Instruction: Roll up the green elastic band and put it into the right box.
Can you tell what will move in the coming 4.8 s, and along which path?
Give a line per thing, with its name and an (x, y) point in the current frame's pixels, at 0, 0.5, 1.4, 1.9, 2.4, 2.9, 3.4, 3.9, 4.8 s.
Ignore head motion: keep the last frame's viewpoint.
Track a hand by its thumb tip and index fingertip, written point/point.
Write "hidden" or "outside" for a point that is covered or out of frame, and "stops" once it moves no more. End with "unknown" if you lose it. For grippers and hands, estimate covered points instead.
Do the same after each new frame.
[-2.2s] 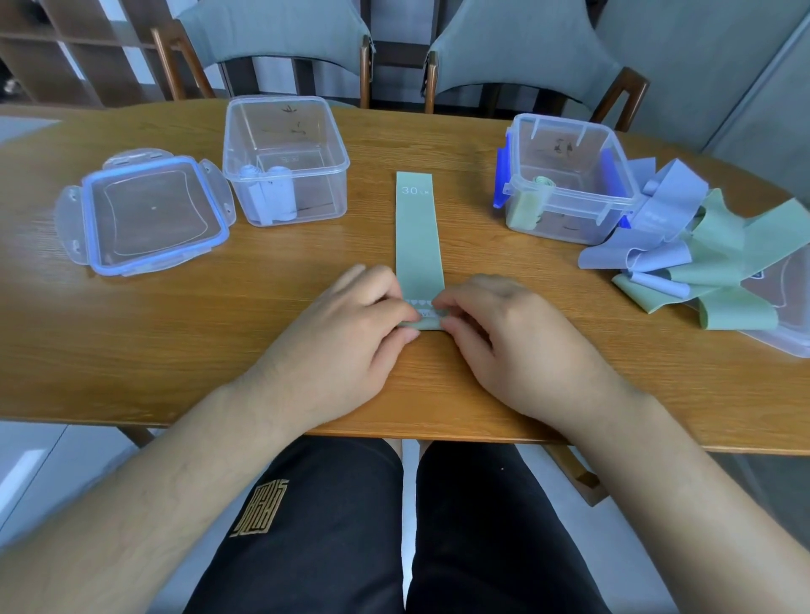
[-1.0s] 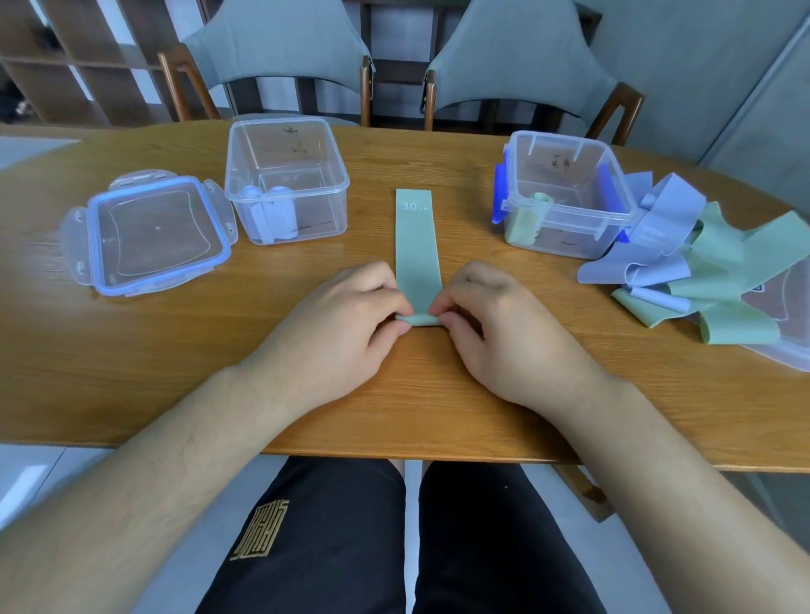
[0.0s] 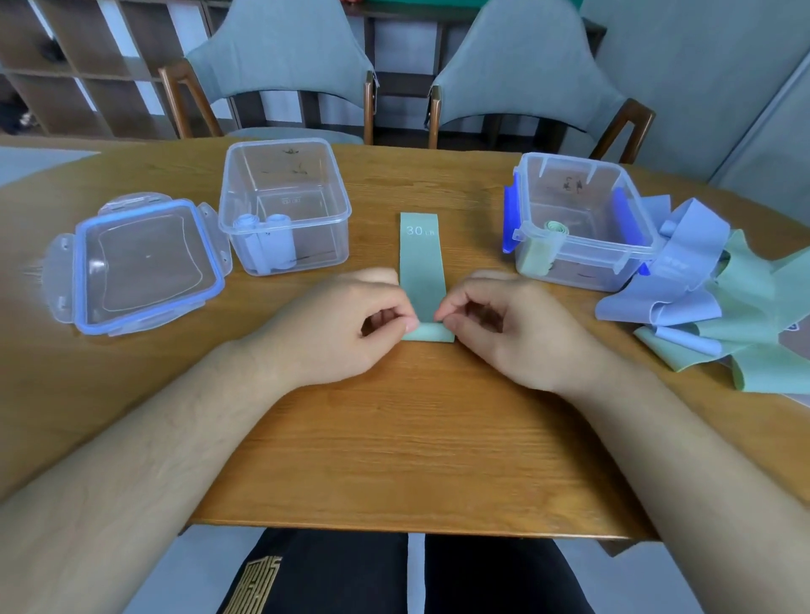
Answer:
green elastic band: (423, 281) (423, 274) (423, 279) (424, 281) (425, 279) (430, 294) (431, 286) (436, 292) (434, 302)
left hand: (411, 321)/(410, 331) (419, 326)/(417, 317) (412, 322)/(412, 311) (410, 308)/(418, 308) (412, 317)/(422, 296) (415, 321)/(417, 312) (419, 297)/(426, 289) (419, 311)/(423, 287) (424, 319)/(421, 298)
right hand: (447, 320)/(440, 320) (450, 313)/(444, 312) (446, 329)/(443, 311) (446, 317)/(442, 300) (443, 316)/(442, 288) (448, 328)/(444, 313) (448, 325)/(447, 293) stops

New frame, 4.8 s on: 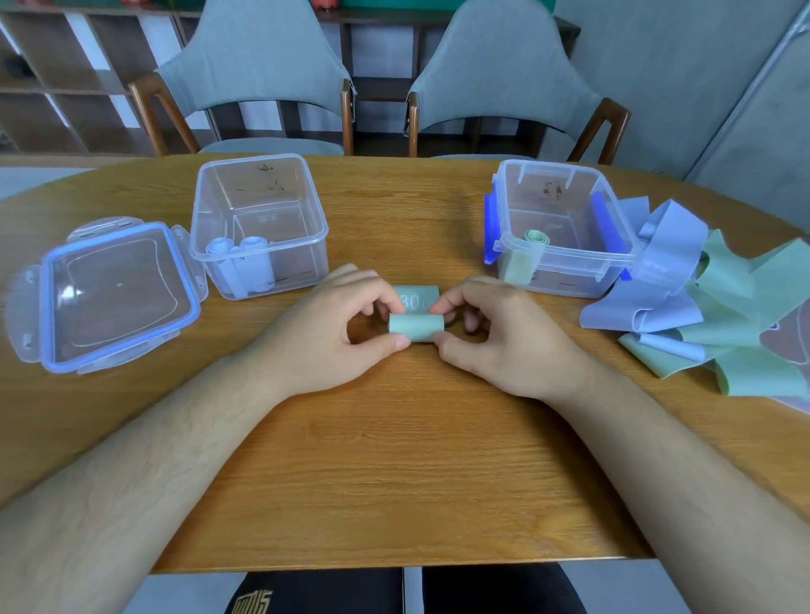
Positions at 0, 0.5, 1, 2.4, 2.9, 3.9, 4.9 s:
green elastic band: (416, 320) (419, 318) (416, 303) (436, 276) (439, 276) (505, 229) (579, 241)
left hand: (407, 338)/(402, 317) (403, 310)/(407, 310) (429, 313)/(428, 293) (440, 284)/(427, 288) (442, 285)/(427, 285) (523, 251)/(503, 222) (527, 241)/(546, 233)
right hand: (436, 340)/(431, 315) (437, 316)/(431, 305) (437, 295)/(432, 287) (455, 277)/(448, 289) (457, 281)/(450, 283) (539, 248)/(537, 179) (591, 217)/(596, 219)

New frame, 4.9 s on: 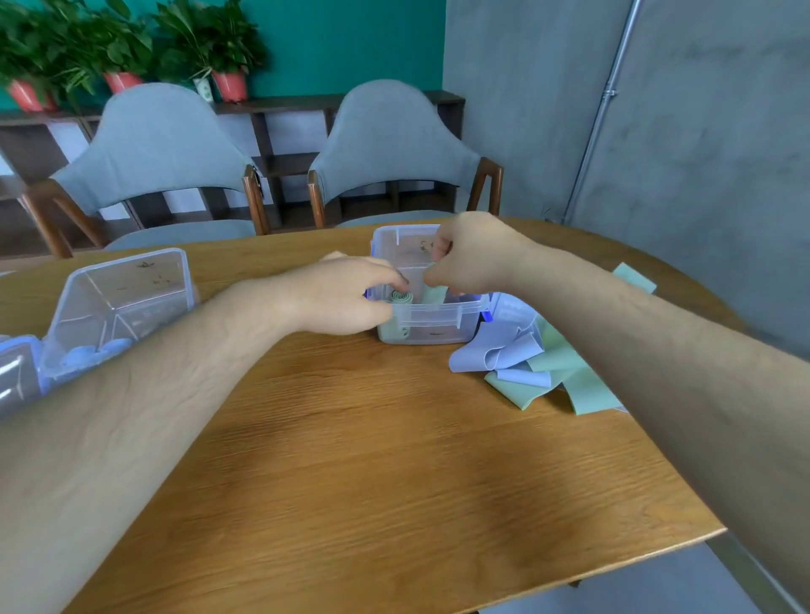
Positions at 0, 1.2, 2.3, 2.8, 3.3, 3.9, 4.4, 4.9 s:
green elastic band: (434, 295) (429, 308) (414, 324) (412, 323) (414, 324) (408, 326) (401, 327) (401, 330)
left hand: (384, 304)/(410, 291) (398, 319)/(390, 298) (397, 314)/(402, 286) (389, 295)/(404, 286) (390, 291)/(399, 292) (401, 292)/(388, 289) (387, 271)/(380, 299) (393, 268)/(388, 293)
right hand: (436, 274)/(445, 274) (421, 295)/(428, 287) (424, 308)/(414, 304) (422, 313)/(414, 300) (422, 313)/(410, 304) (414, 307)/(408, 304) (417, 304)/(402, 301) (418, 308)/(398, 299)

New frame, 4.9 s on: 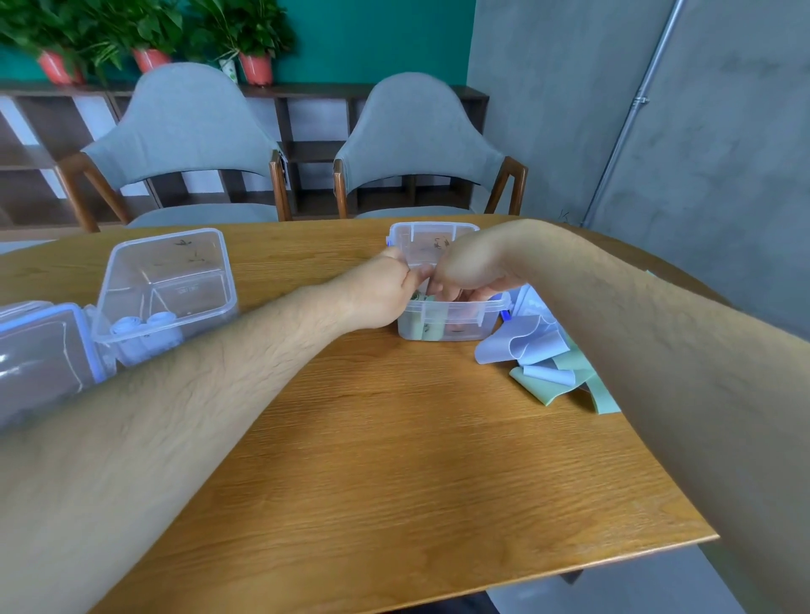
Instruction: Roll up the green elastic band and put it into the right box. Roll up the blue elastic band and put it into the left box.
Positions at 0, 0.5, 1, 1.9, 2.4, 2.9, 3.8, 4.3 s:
blue elastic band: (523, 329) (523, 329) (523, 329) (554, 308) (565, 301) (671, 186) (151, 292) (277, 451)
left hand: (427, 260)/(421, 284) (428, 260)/(420, 288) (437, 255)/(429, 290) (536, 311)/(540, 320) (578, 258)/(575, 259) (658, 65)/(649, 103) outside/(115, 44) (232, 233)/(248, 244)
right hand: (448, 301)/(427, 291) (444, 303)/(436, 293) (441, 271)/(455, 286) (560, 306)/(549, 317) (580, 273)/(574, 281) (707, 112)/(671, 79) (208, 22)/(217, 69) (292, 226)/(292, 247)

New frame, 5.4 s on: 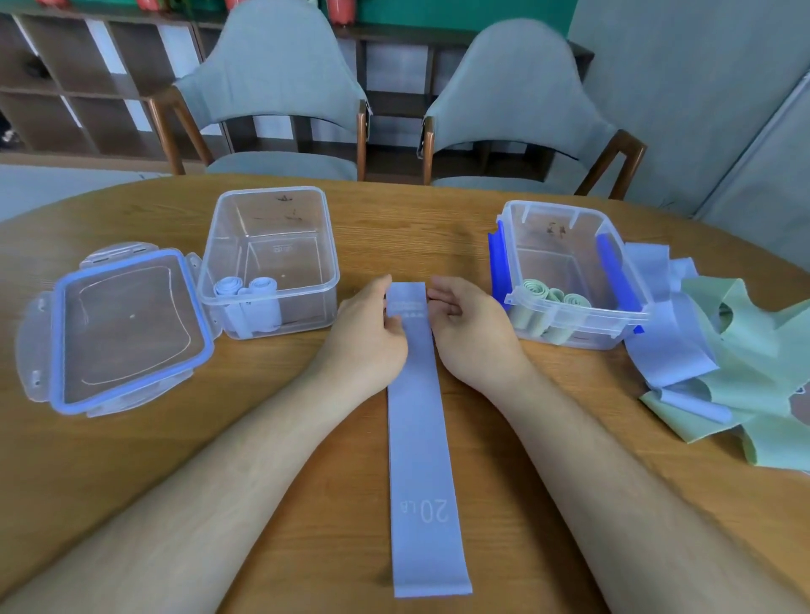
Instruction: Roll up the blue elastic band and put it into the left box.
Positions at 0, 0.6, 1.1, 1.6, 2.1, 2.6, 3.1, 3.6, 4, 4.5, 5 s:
blue elastic band: (419, 424) (414, 419) (409, 410) (409, 405) (415, 403) (413, 403) (416, 402) (413, 403) (408, 414) (405, 428) (401, 454)
left hand: (392, 313)/(385, 268) (392, 311)/(392, 278) (400, 314)/(404, 284) (391, 321)/(394, 297) (404, 344)/(412, 319) (405, 345)/(407, 327) (402, 380)/(406, 368) (405, 430)/(411, 395) (391, 459)/(398, 412) (386, 519)/(402, 473) (395, 571)/(382, 571)
right hand: (439, 306)/(433, 277) (438, 314)/(427, 284) (437, 316)/(428, 285) (438, 331)/(423, 304) (428, 352)/(408, 335) (431, 353)/(430, 361) (434, 384)/(439, 405) (438, 437)/(412, 406) (443, 468)/(431, 406) (431, 534)/(414, 489) (429, 570)/(423, 567)

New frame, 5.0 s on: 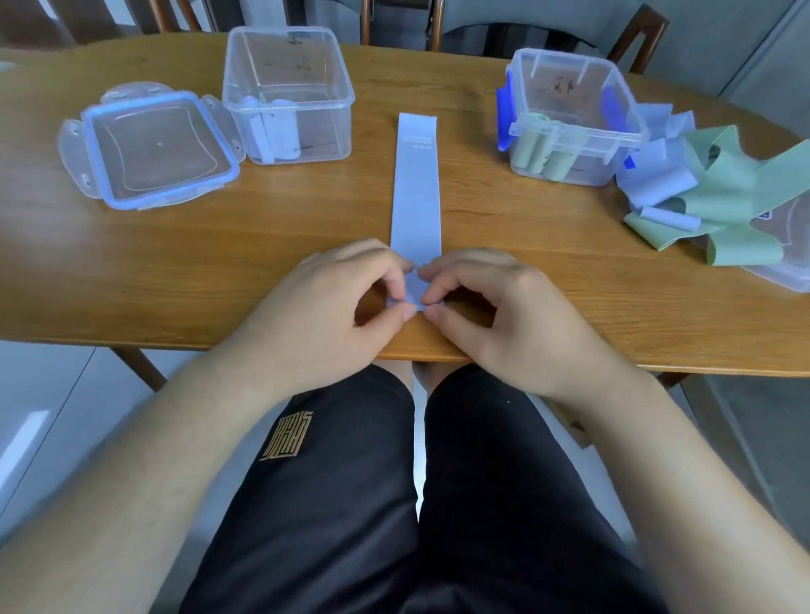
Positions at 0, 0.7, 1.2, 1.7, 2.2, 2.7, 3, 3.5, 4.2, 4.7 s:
blue elastic band: (416, 211) (417, 203) (416, 201) (415, 197) (417, 193) (417, 191) (416, 190) (417, 188) (411, 186) (411, 181)
left hand: (411, 300)/(400, 301) (408, 283)/(403, 290) (397, 278)/(398, 289) (397, 270)/(397, 282) (399, 272)/(408, 268) (396, 268)/(411, 265) (400, 263)/(405, 266) (399, 253)/(405, 264) (394, 255)/(409, 244) (399, 246)/(409, 242)
right hand: (436, 311)/(432, 308) (437, 290)/(432, 293) (441, 291)/(432, 296) (445, 286)/(433, 282) (449, 277)/(428, 272) (449, 276)/(426, 268) (449, 273)/(430, 266) (449, 263)/(430, 261) (442, 259)/(429, 257) (440, 250)/(420, 242)

